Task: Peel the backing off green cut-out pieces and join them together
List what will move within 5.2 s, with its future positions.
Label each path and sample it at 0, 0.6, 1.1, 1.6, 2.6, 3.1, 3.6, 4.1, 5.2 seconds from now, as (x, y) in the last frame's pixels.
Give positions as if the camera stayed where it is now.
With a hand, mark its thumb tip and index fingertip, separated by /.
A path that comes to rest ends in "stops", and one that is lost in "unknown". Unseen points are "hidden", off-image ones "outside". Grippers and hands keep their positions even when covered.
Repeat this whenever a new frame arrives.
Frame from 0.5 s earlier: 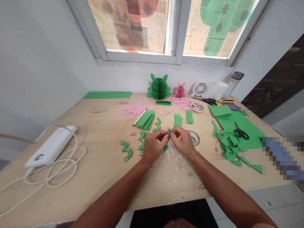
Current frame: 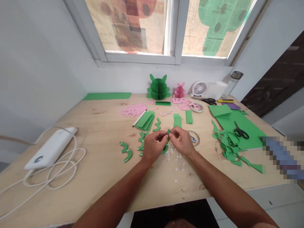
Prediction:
green wavy paper cut-out: (167, 141) (168, 134) (168, 135) (167, 139) (166, 143) stops
right hand: (171, 135)/(172, 138) (170, 136)/(170, 137) (170, 136)/(169, 137) (169, 135)/(169, 137) (171, 136)/(171, 138) (175, 131)/(173, 131) (171, 132)/(170, 135) stops

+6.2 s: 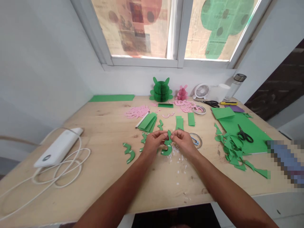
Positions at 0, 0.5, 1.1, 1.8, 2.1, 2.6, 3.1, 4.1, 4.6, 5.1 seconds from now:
green wavy paper cut-out: (168, 144) (167, 145) (171, 140) (167, 132) stops

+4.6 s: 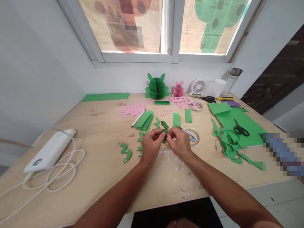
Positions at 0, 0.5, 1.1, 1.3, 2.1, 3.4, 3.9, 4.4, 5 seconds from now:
right hand: (169, 135)/(168, 138) (170, 134)/(170, 136) (169, 135)/(167, 136) (169, 134)/(167, 136) (169, 135)/(167, 137) (174, 131)/(172, 131) (173, 131)/(170, 128) (168, 134)/(168, 135) (167, 134)/(168, 135)

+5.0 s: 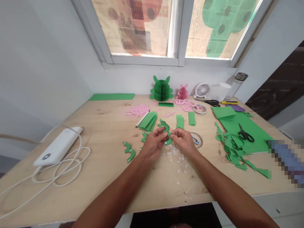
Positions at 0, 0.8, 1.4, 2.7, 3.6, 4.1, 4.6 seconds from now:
green wavy paper cut-out: (167, 131) (172, 127) (173, 123) stops
left hand: (169, 134)/(165, 130) (170, 133)/(171, 134) (171, 134)/(170, 129) (169, 136)/(169, 134) stops
right hand: (171, 136)/(172, 137) (175, 131)/(176, 132) (173, 132)/(176, 135) (171, 133)/(178, 140) (171, 134)/(176, 141) (172, 134)/(175, 141) (172, 134)/(173, 140)

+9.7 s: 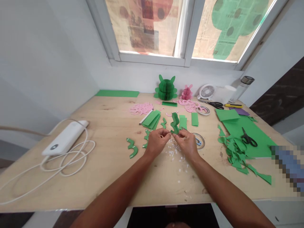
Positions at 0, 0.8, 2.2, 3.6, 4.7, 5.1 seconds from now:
green wavy paper cut-out: (175, 124) (175, 124) (178, 124) (169, 128) (172, 129) (176, 127)
left hand: (171, 135)/(171, 136) (170, 135)/(170, 136) (170, 134)/(173, 132) (169, 127)/(167, 130) (172, 130)/(172, 132) (162, 123)/(163, 123)
right hand: (174, 134)/(177, 141) (173, 134)/(179, 141) (176, 135)/(175, 134) (171, 136)/(175, 143) (174, 134)/(173, 138) (177, 130)/(176, 134)

